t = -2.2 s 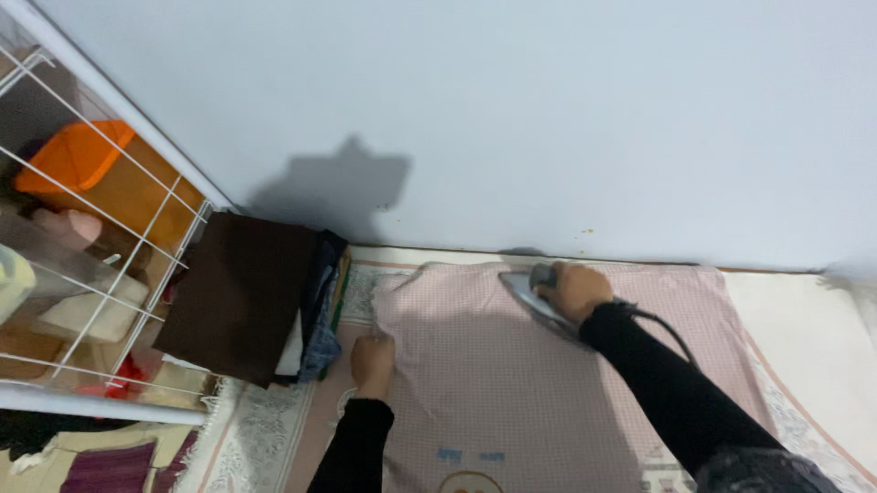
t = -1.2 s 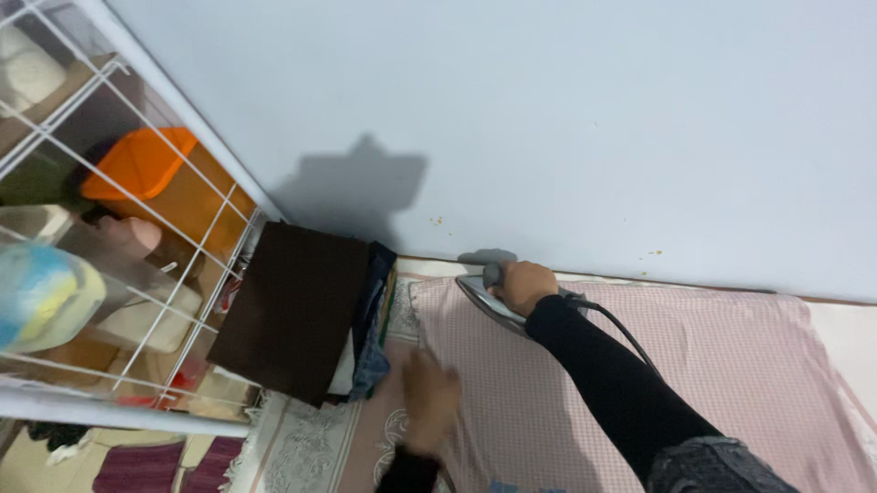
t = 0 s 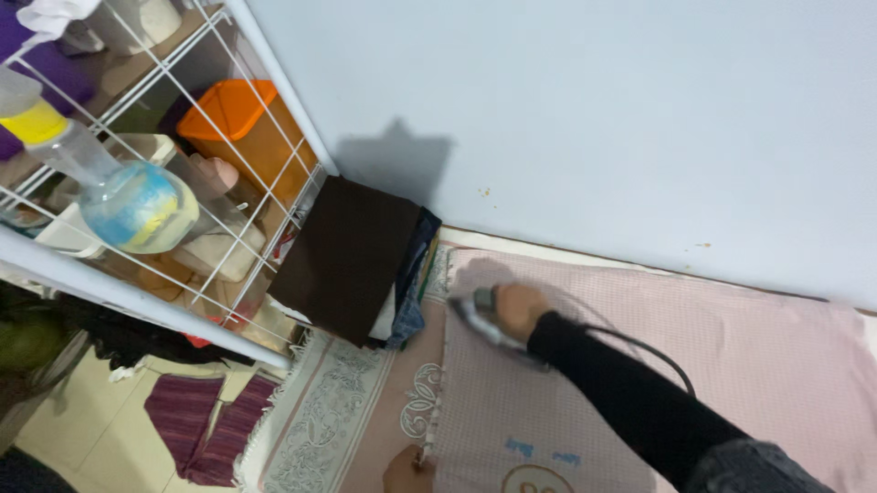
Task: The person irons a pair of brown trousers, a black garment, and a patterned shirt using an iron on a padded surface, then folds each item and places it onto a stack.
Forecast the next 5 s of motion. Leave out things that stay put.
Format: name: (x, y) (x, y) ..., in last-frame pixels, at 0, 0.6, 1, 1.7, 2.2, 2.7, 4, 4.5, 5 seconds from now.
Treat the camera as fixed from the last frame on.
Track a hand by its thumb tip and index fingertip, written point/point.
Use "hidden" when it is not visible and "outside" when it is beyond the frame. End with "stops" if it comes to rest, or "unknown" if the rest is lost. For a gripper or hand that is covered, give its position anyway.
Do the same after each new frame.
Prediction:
grey corded clothes iron: (489, 320) (728, 361) (806, 400) (866, 452) outside outside outside outside outside
pink and white patterned shirt: (630, 390) (612, 405) (612, 405) (612, 405) (612, 405) (612, 405) (615, 410) (615, 418) (626, 419)
left hand: (429, 462)/(421, 453) (546, 393)/(535, 357) (543, 393)/(536, 354) (528, 381)/(527, 350) (525, 381)/(524, 349) (469, 396)/(429, 373) (475, 412)/(444, 397) (437, 417)/(429, 409) (456, 402)/(437, 398)
right hand: (480, 312)/(497, 305) (735, 333)/(760, 344) (796, 361)/(817, 382) (864, 405)/outside outside outside outside outside outside

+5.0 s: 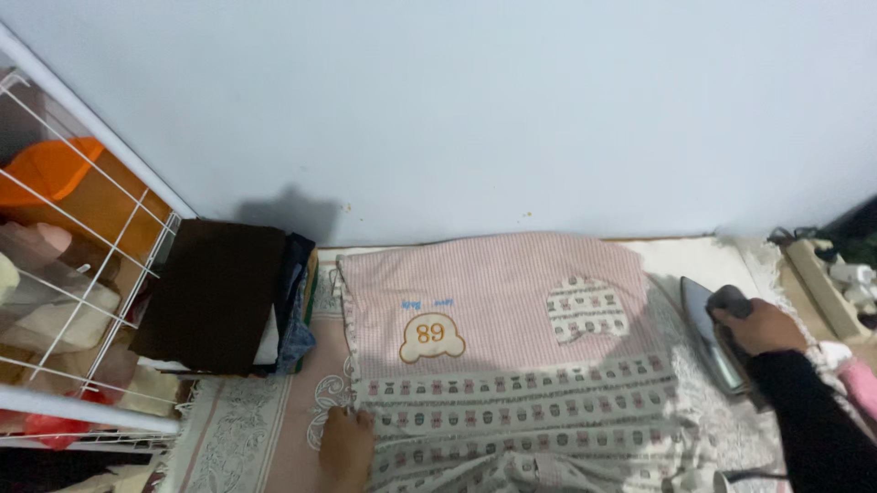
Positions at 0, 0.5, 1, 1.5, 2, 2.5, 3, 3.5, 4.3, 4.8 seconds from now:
grey corded clothes iron: (721, 337) (576, 297) (494, 395) (403, 380) (392, 345) (638, 334) (617, 313) (665, 335) (726, 341) (726, 341)
pink and white patterned shirt: (510, 370) (500, 370) (505, 357) (496, 358) (489, 361) (496, 365) (496, 365) (496, 365) (497, 364) (518, 355)
left hand: (361, 409)/(344, 414) (356, 406)/(349, 407) (356, 405)/(351, 410) (353, 432)/(344, 435) (361, 374)/(364, 376) (419, 379)/(401, 349) (417, 379)/(398, 349) (411, 380)/(396, 352) (359, 354)/(365, 357) (331, 293)/(339, 298)
right hand: (718, 294)/(739, 313) (568, 285)/(595, 287) (486, 405)/(502, 378) (412, 387)/(428, 373) (396, 351)/(410, 337) (630, 318)/(661, 334) (615, 303)/(641, 314) (664, 314)/(697, 336) (646, 347)/(658, 359) (695, 271)/(683, 280)

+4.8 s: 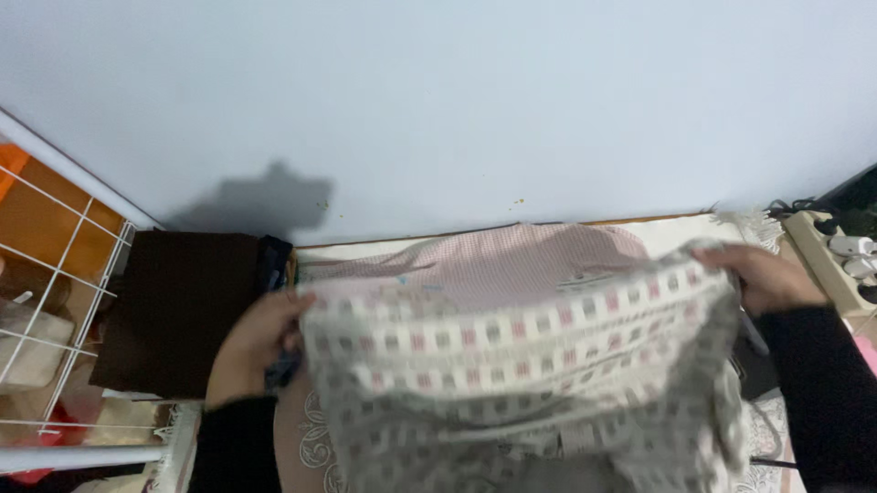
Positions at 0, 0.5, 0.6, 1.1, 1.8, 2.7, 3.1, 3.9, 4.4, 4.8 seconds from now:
grey corded clothes iron: (754, 359) (754, 359) (754, 359) (754, 359) (754, 359) (754, 359) (730, 322) (642, 362) (681, 438) (641, 323)
pink and white patterned shirt: (521, 356) (501, 329) (501, 332) (497, 337) (495, 345) (490, 353) (487, 348) (483, 359) (489, 349) (501, 354)
left hand: (314, 296)/(324, 300) (372, 366)/(350, 360) (378, 407)/(342, 400) (339, 420)/(340, 403) (453, 466)/(455, 450) (394, 442)/(372, 432) (363, 442)/(352, 436) (649, 454)/(641, 454) (655, 480)/(649, 481) (478, 421)/(475, 429)
right hand: (699, 257)/(685, 266) (621, 317)/(628, 309) (617, 359)/(622, 355) (615, 422)/(598, 414) (583, 438)/(574, 416) (654, 338)/(653, 322) (699, 304)/(707, 293) (565, 337)/(570, 307) (590, 414)/(592, 391) (565, 293)/(581, 281)

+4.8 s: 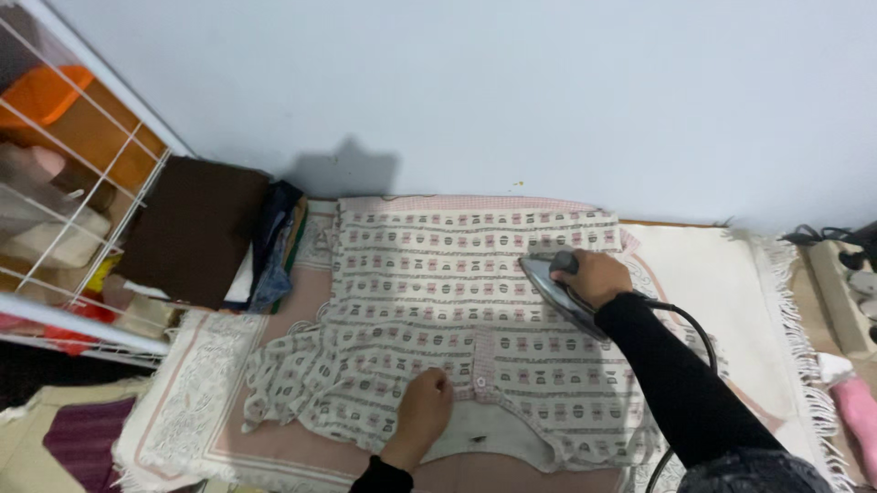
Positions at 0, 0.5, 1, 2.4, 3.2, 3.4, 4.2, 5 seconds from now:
grey corded clothes iron: (563, 285) (540, 380) (440, 300) (371, 429) (387, 347) (444, 297) (551, 348) (609, 344)
left hand: (449, 383)/(446, 390) (330, 378)/(283, 393) (308, 374)/(267, 378) (287, 366)/(275, 364) (354, 331)/(348, 320) (406, 343)/(393, 318) (446, 368)/(437, 336) (446, 369)/(438, 339)
right hand: (553, 278)/(574, 270) (537, 372)/(546, 364) (439, 291)/(460, 275) (370, 456)/(370, 429) (386, 351)/(393, 337) (436, 303)/(454, 291) (545, 332)/(566, 330) (596, 323)/(611, 326)

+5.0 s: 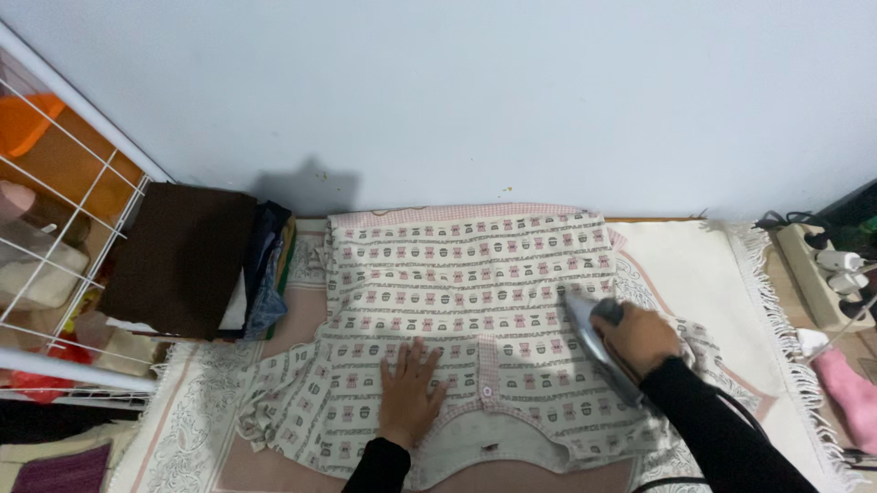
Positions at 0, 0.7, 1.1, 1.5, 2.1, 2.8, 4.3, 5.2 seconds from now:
grey corded clothes iron: (606, 342) (644, 315) (757, 275) (753, 267) stops
pink and white patterned shirt: (473, 331) (473, 331) (473, 331) (473, 331) (481, 332) (477, 334) (487, 312) (504, 280)
left hand: (446, 381)/(435, 351) (447, 385)/(435, 352) (450, 385)/(438, 353) (428, 385)/(408, 356) (348, 404)/(332, 428) (282, 357)/(314, 339) (349, 370)/(332, 360) (280, 288)/(289, 291)
right hand: (591, 323)/(605, 325) (657, 285)/(657, 280) (763, 283)/(766, 277) (667, 346)/(671, 350) (646, 385)/(646, 400) (640, 353)/(616, 349) (613, 355)/(623, 349) (713, 265)/(705, 270)

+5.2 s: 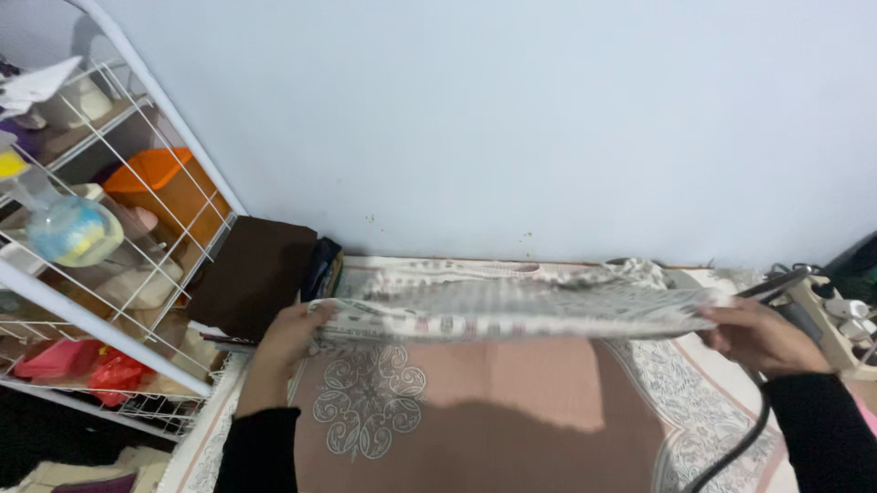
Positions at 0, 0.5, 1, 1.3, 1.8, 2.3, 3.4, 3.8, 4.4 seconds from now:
pink and white patterned shirt: (514, 304) (503, 326) (504, 259) (505, 343) (511, 377) (508, 363) (496, 333) (489, 348) (477, 332)
left hand: (329, 302)/(334, 307) (328, 256)/(330, 267) (305, 298)/(309, 296) (349, 402)/(348, 393) (353, 490)/(360, 478) (394, 343)/(387, 344) (420, 312)/(415, 291) (565, 358)/(563, 338) (561, 323)/(566, 332)
right hand: (702, 300)/(697, 305) (682, 242)/(666, 251) (741, 251)/(725, 259) (679, 369)/(670, 377) (703, 445)/(701, 443) (606, 320)/(612, 322) (595, 295)/(600, 283) (659, 326)/(660, 333) (592, 307)/(588, 293)

